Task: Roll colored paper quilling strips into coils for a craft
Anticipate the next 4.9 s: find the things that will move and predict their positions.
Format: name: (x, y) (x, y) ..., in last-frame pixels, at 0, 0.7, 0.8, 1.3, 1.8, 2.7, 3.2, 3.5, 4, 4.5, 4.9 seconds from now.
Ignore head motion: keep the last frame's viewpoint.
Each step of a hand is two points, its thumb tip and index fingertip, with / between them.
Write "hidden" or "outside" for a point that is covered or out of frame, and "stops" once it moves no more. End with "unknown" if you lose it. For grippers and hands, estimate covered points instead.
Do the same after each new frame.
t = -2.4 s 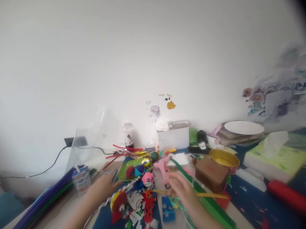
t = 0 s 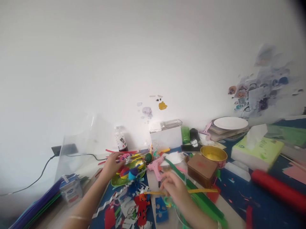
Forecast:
pink quilled figure: (124, 158) (130, 163) stops
pile of paper scraps: (131, 209) (131, 209) (131, 209) (133, 217) (130, 217) (126, 213) (120, 209) (119, 207) (108, 209) stops
gold corrugated paper strip: (190, 191) (190, 191) (190, 191) (190, 191) (190, 191) (190, 191) (190, 191) (176, 194) (186, 187) (149, 183) (149, 180)
left hand: (126, 160)/(125, 155) (120, 183)/(118, 173) (120, 199)/(118, 186) (126, 208)/(125, 193) (117, 195)/(121, 191) outside/(171, 212) (153, 197)/(158, 195) (154, 192)/(158, 198) (144, 186)/(149, 185) (141, 181)/(142, 180) (138, 177)/(137, 172)
right hand: (165, 184)/(160, 179) (166, 183)/(161, 179) (166, 184)/(162, 180) (167, 184)/(163, 180) (167, 182)/(163, 179) (173, 176)/(169, 171) (175, 173)/(171, 167) (174, 175)/(170, 169) (164, 189)/(159, 186) (165, 186)/(164, 189) (167, 180)/(162, 182)

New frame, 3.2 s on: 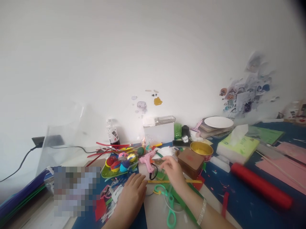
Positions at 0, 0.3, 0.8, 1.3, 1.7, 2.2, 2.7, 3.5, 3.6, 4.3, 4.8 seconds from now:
pile of paper scraps: (112, 197) (111, 196) (104, 196) stops
gold corrugated paper strip: (167, 182) (166, 183) (178, 177) (144, 174) (145, 170) (136, 174) (147, 176) (147, 167) (148, 165) (144, 186) (147, 186)
left hand: (143, 187)/(148, 185) (145, 183)/(147, 188) (135, 177)/(140, 176) (132, 173)/(134, 172) (130, 169)/(129, 164) (118, 165)/(118, 164) (139, 177)/(145, 174) (142, 181)/(142, 176) (143, 182)/(143, 176) (147, 189)/(148, 187) (147, 187)/(148, 191)
right hand: (166, 165)/(162, 160) (165, 167)/(161, 162) (154, 180)/(149, 177) (155, 177)/(154, 180) (157, 172)/(153, 174) (157, 171)/(152, 176) (161, 171)/(154, 171) (166, 166)/(161, 165) (165, 167)/(160, 165) (152, 179)/(140, 174) (151, 182)/(147, 182)

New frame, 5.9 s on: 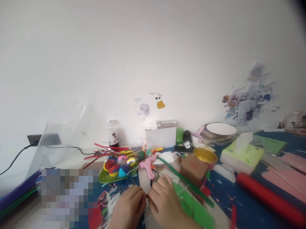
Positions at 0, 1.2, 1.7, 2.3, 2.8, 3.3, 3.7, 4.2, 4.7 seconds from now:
gold corrugated paper strip: (147, 196) (147, 188) (147, 191) (147, 191) (143, 156) (140, 184) (150, 175) hidden hidden
white paper strip: hidden hidden hidden hidden hidden hidden hidden (140, 185) (140, 194)
left hand: (143, 194)/(145, 201) (144, 194)/(148, 193) (146, 195)/(147, 198) (143, 194)/(147, 197) (129, 176)/(130, 168) (145, 197)/(152, 190) (143, 195)/(145, 178) (137, 196)/(142, 181) (137, 197)/(145, 182)
right hand: (151, 195)/(153, 202) (151, 188)/(149, 191) (151, 188)/(153, 198) (150, 191)/(148, 194) (164, 172)/(159, 173) (150, 192)/(144, 176) (160, 175)/(159, 161) (168, 163)/(164, 160) unknown

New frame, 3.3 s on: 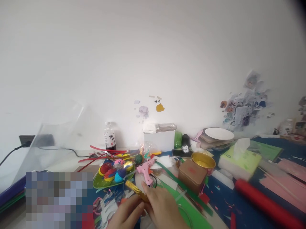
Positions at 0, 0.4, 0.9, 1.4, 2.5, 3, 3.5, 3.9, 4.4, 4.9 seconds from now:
gold corrugated paper strip: (137, 190) (148, 180) hidden hidden (154, 171) (142, 187) (143, 190) (143, 193) (143, 195) (143, 196)
white paper strip: hidden hidden (136, 191) (135, 201) (136, 187) stops
left hand: (142, 204)/(149, 197) (140, 202)/(142, 184) (134, 203)/(139, 187) (134, 204)/(142, 188) (148, 189)/(148, 178) (143, 191)/(147, 186) (143, 195)/(147, 191) (140, 199)/(144, 187) (138, 202)/(143, 188) (138, 204)/(143, 186)
right hand: (148, 199)/(142, 181) (158, 180)/(157, 166) (166, 167)/(162, 164) unknown

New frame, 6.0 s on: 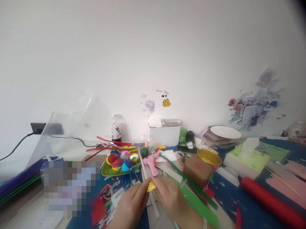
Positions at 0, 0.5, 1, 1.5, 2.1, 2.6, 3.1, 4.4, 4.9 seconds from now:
left hand: (148, 192)/(152, 179) (149, 192)/(152, 185) (151, 187)/(153, 187) (152, 181)/(151, 190) (155, 186)/(152, 188) (154, 187)/(149, 191) (152, 187)/(148, 194) (150, 185)/(153, 189) (148, 187)/(152, 188)
right hand: (157, 185)/(150, 181) (157, 187)/(151, 181) (153, 184)/(153, 188) (152, 183)/(152, 184) (153, 177)/(153, 182) (152, 183)/(153, 186) (154, 185)/(152, 187) (154, 185)/(150, 185) (154, 185)/(150, 185)

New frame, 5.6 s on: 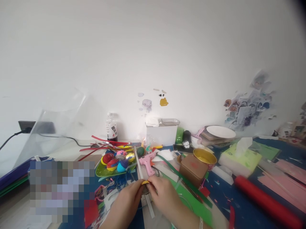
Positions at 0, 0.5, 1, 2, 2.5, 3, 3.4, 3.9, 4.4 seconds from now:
gold corrugated paper strip: (145, 183) (145, 183) (145, 184) (144, 186) (147, 184) (147, 186) (147, 188) (139, 190) (139, 189)
left hand: (143, 185)/(149, 188) (143, 186)/(148, 184) (143, 185)/(147, 191) (143, 189)/(148, 191) (147, 193)/(147, 174) (147, 195)/(147, 176) (146, 199)/(148, 177) (143, 193)/(144, 180) (144, 190)/(143, 180)
right hand: (150, 184)/(147, 188) (149, 184)/(147, 188) (149, 184)/(148, 190) (149, 186)/(148, 189) (150, 179)/(151, 188) (144, 182)/(146, 188) (145, 188)/(143, 191) (145, 185)/(143, 186) (168, 165)/(170, 164)

